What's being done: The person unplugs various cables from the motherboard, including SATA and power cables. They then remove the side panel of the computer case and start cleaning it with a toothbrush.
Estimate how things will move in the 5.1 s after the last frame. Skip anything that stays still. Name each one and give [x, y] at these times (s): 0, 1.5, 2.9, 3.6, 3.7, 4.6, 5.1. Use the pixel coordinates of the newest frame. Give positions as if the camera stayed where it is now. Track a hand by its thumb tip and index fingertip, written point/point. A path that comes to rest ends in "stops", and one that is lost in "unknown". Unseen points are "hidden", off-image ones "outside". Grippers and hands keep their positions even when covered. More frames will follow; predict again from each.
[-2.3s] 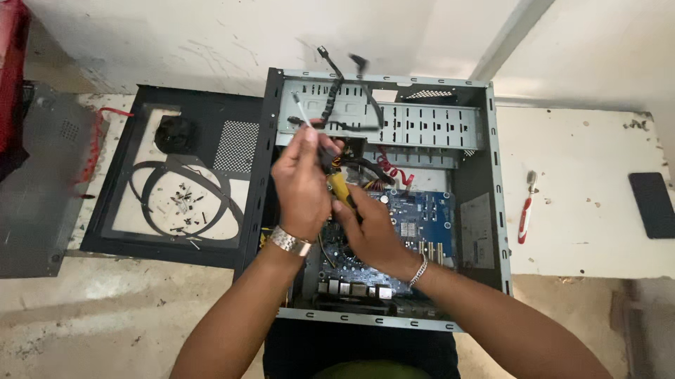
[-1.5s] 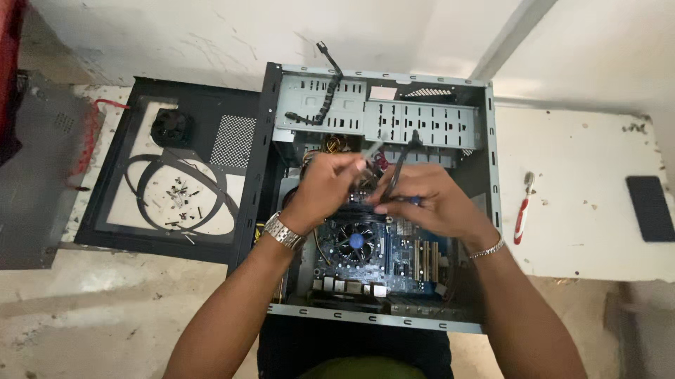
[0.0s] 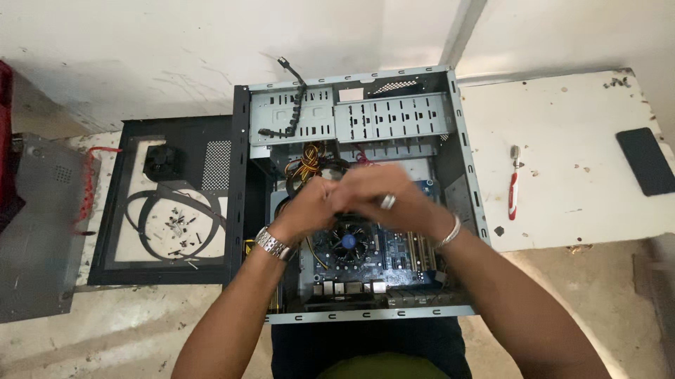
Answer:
yellow-handled screwdriver: hidden [296, 142] hidden hidden hidden hidden [259, 219]
black SATA cable: hidden [342, 143] [372, 181] [349, 178] [361, 183] [358, 179] [357, 170]
left hand: [347, 196]/[353, 204] [300, 152]/[306, 129] [366, 219]/[359, 228] [338, 191]/[349, 170] [346, 205]/[361, 188] [340, 191]/[356, 169] [334, 194]/[349, 176]
right hand: [337, 211]/[333, 206] [364, 134]/[367, 133] [354, 181]/[358, 167] [356, 181]/[356, 176] [353, 174]/[360, 173] [359, 191]/[349, 168] [356, 172]/[367, 170]

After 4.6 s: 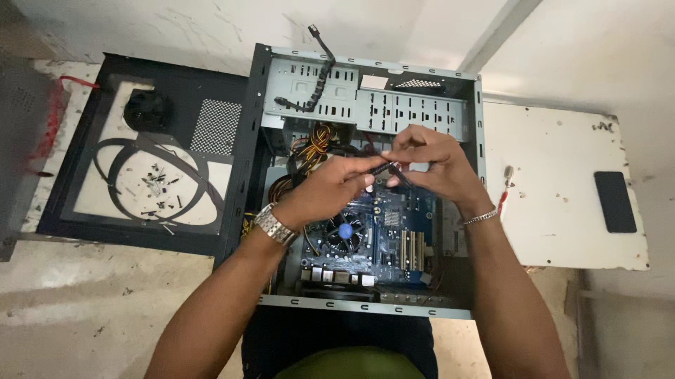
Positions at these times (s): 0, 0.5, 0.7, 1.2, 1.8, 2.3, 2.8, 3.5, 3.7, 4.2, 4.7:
yellow-handled screwdriver: hidden [283, 191] [284, 185] [328, 228] [504, 237] hidden hidden hidden hidden [496, 156] [496, 156]
black SATA cable: [388, 168] [382, 159] [385, 163] [369, 127] [326, 84] [335, 115] [354, 127] [340, 136] [336, 129] [360, 148] [376, 162]
left hand: [366, 177]/[385, 157] [355, 179]/[374, 164] [361, 194]/[374, 166] [374, 141]/[380, 146] [346, 91]/[360, 94] [362, 128]/[367, 123] [367, 149]/[370, 144] [358, 119]/[336, 139] [350, 110]/[345, 123] [376, 159]/[375, 155] [379, 186]/[375, 158]
right hand: [387, 181]/[383, 156] [380, 161]/[390, 161] [382, 161]/[391, 161] [394, 169]/[431, 103] [498, 253]/[480, 231] [488, 226]/[494, 222] [518, 151]/[518, 155] [381, 164]/[391, 155] [378, 165]/[385, 153] [382, 158]/[376, 128] [379, 160]/[374, 150]

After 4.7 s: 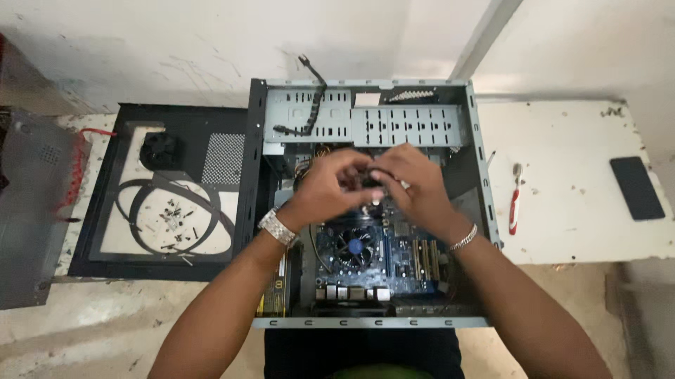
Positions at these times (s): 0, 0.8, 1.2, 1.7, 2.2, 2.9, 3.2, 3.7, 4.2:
black SATA cable: [371, 176] [371, 168] [375, 164] [371, 174] [371, 177] [379, 197] [406, 199] [399, 209] [401, 212]
left hand: [377, 199]/[371, 172] [376, 175]/[375, 159] [372, 173]/[372, 158] [365, 166]/[363, 165] [363, 168]/[362, 179] [366, 181]/[360, 204] [364, 190]/[348, 208] [358, 192]/[349, 209] [358, 197]/[348, 210]
right hand: [374, 174]/[369, 165] [376, 168]/[375, 165] [381, 167]/[377, 170] [375, 169]/[367, 162] [369, 175]/[367, 172] [379, 200]/[380, 198] [416, 201]/[418, 200] [406, 202]/[409, 202] [405, 198]/[407, 200]

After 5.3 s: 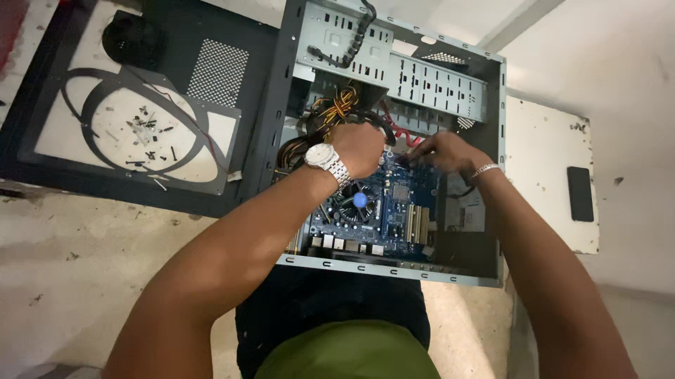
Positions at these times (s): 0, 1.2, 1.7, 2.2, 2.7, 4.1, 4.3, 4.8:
black SATA cable: [424, 163] [414, 157] hidden hidden hidden [422, 143] [424, 138] [415, 122]
left hand: [374, 150]/[362, 160] [363, 157]/[353, 166] [360, 159]/[354, 169] [364, 159]/[354, 169] [356, 165]/[347, 171] [360, 156]/[344, 160] [361, 157]/[344, 162] [361, 163]/[352, 171]
right hand: [419, 161]/[409, 161] [414, 162]/[400, 144] [413, 165]/[396, 145] [412, 161]/[396, 141] [409, 166]/[404, 154] [439, 141]/[442, 146] [440, 139]/[441, 145] [423, 134]/[417, 135]

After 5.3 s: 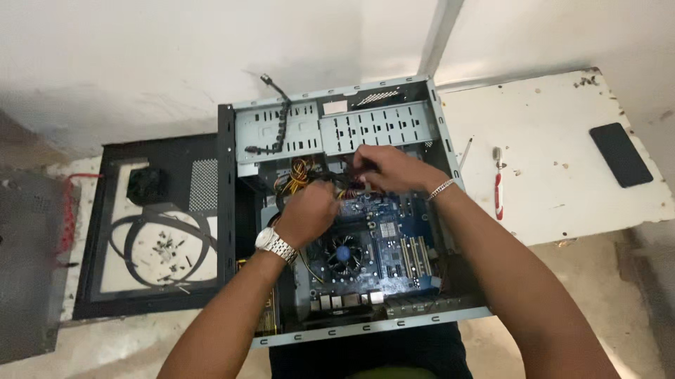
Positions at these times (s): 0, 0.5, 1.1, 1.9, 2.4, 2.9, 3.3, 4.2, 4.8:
black SATA cable: [356, 171] [359, 174] [339, 169] hidden hidden hidden [381, 161] stops
left hand: [339, 203]/[330, 201] [350, 189]/[349, 187] [324, 173]/[321, 175] [338, 203]/[338, 198] unknown
right hand: [365, 179]/[361, 173] [356, 182]/[352, 181] [353, 172]/[339, 161] [365, 191]/[391, 187] [376, 180]/[399, 164] [368, 180]/[374, 178] [434, 315]/[424, 288] [379, 274]/[369, 265] [360, 242]/[342, 238]

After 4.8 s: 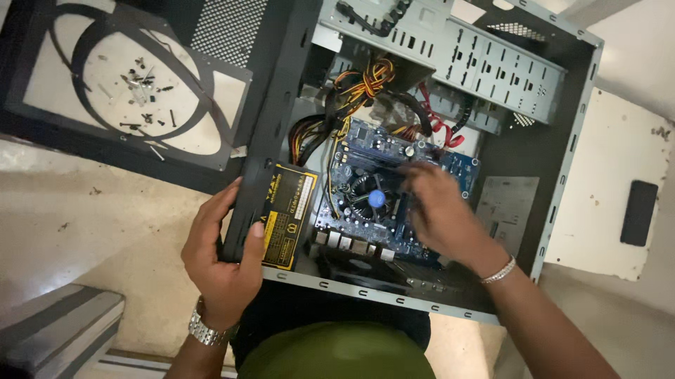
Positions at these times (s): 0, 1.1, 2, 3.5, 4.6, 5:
right hand: [420, 204]/[405, 192] [390, 213]/[388, 181] [421, 201]/[402, 169] [414, 208]/[390, 167] [424, 201]/[399, 163] [413, 206]/[387, 175]

